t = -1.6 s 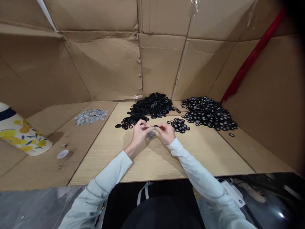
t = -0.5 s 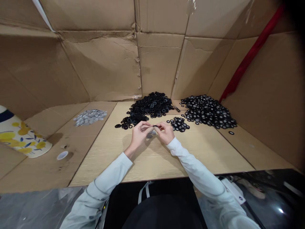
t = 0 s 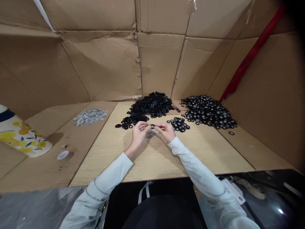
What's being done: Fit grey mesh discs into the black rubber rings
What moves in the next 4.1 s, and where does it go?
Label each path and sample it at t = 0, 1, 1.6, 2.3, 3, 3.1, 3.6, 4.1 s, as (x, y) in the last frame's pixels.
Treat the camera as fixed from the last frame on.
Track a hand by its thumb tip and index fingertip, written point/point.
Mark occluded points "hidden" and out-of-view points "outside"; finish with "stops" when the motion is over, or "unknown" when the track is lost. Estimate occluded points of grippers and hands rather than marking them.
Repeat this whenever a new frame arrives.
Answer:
left hand: (152, 126)/(148, 125) (153, 129)/(148, 128) (154, 130)/(150, 126) (151, 129)/(153, 128) (152, 129)/(154, 126) (152, 128)/(155, 126) (153, 128)/(154, 127) (152, 127)/(150, 122)

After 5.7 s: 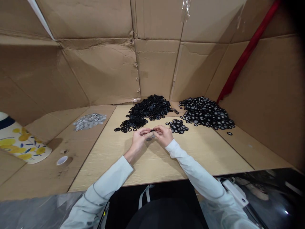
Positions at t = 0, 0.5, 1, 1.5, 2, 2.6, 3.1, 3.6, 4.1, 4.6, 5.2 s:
right hand: (152, 132)/(152, 131) (151, 132)/(150, 130) (151, 132)/(151, 132) (150, 133)/(150, 133) (152, 135)/(149, 136) (151, 131)/(151, 131) stops

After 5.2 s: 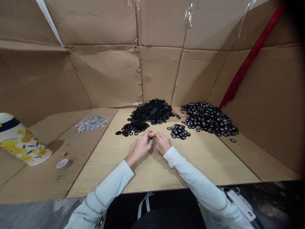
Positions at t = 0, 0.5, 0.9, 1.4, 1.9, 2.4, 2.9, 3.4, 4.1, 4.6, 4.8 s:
black rubber ring with mesh disc: (153, 137) (180, 130) hidden hidden hidden hidden hidden hidden hidden hidden hidden
black rubber ring: hidden hidden hidden (137, 131) (137, 129) (150, 135) (148, 134) (151, 132) (154, 135) stops
left hand: (152, 140)/(154, 133) (133, 131)/(132, 129) (134, 132)/(136, 129) (138, 133)/(140, 133) (138, 130)/(139, 130) (153, 136)/(149, 135) (151, 135)/(147, 133) (153, 134)/(153, 134) (155, 138)/(157, 137) stops
right hand: (156, 139)/(152, 137) (182, 130)/(181, 128) (152, 142)/(153, 137) (152, 142)/(150, 140) (152, 142)/(151, 140) (153, 137)/(152, 136) (152, 136)/(152, 133) (155, 134)/(154, 135) (154, 136)/(155, 136) stops

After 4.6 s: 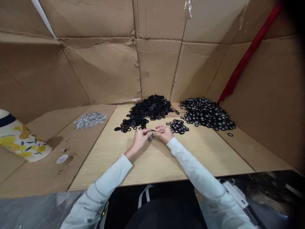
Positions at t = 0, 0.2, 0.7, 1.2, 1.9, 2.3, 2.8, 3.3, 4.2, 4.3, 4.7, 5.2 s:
left hand: (154, 133)/(156, 132) (156, 133)/(156, 130) (157, 135)/(157, 129) (157, 135)/(153, 130) (154, 131)/(144, 129) (152, 130)/(141, 128) (153, 132)/(152, 129) (152, 130)/(147, 127) (153, 131)/(145, 131) (153, 132)/(145, 131) (152, 130)/(146, 128) (154, 133)/(152, 126)
right hand: (153, 133)/(155, 133) (153, 132)/(154, 133) (154, 131)/(153, 131) (152, 131)/(153, 133) (154, 129)/(154, 130) (154, 129)/(154, 129) (154, 132)/(152, 132) (156, 127)/(153, 128) (153, 131)/(154, 134) (153, 132)/(153, 134) (152, 132)/(152, 132) (153, 130)/(154, 132)

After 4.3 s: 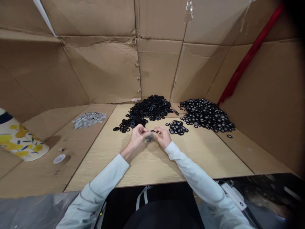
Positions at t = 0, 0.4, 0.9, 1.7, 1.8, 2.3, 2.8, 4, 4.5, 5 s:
left hand: (152, 133)/(143, 132) (151, 131)/(145, 128) (153, 133)/(151, 127) (153, 132)/(149, 128) (153, 132)/(150, 129) (153, 131)/(147, 130) (153, 133)/(146, 130) (153, 133)/(148, 130) stops

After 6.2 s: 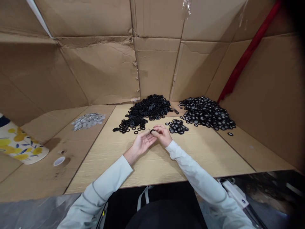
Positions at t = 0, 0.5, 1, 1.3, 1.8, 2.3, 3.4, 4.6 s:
black rubber ring: (153, 132) (154, 132) (170, 125) hidden hidden hidden hidden hidden
grey mesh disc: (153, 132) (154, 132) (170, 125) hidden hidden hidden hidden hidden
black rubber ring: (136, 132) (136, 132) (137, 132) (138, 131) (140, 132) (143, 135) (149, 132) (152, 133)
grey mesh disc: hidden hidden hidden hidden (146, 136) (147, 136) (149, 133) (152, 133)
left hand: (150, 132)/(151, 130) (152, 134)/(154, 130) (136, 133)/(139, 132) (136, 136)/(139, 135) (136, 136)/(140, 134) (142, 136)/(145, 130) (151, 134)/(150, 130) (154, 136)/(154, 131)
right hand: (152, 132)/(152, 132) (155, 133)/(151, 133) (169, 126)/(168, 123) (172, 127)/(169, 125) (148, 138)/(146, 136) (150, 135)/(148, 136) (150, 133)/(150, 133) (152, 134)/(151, 134)

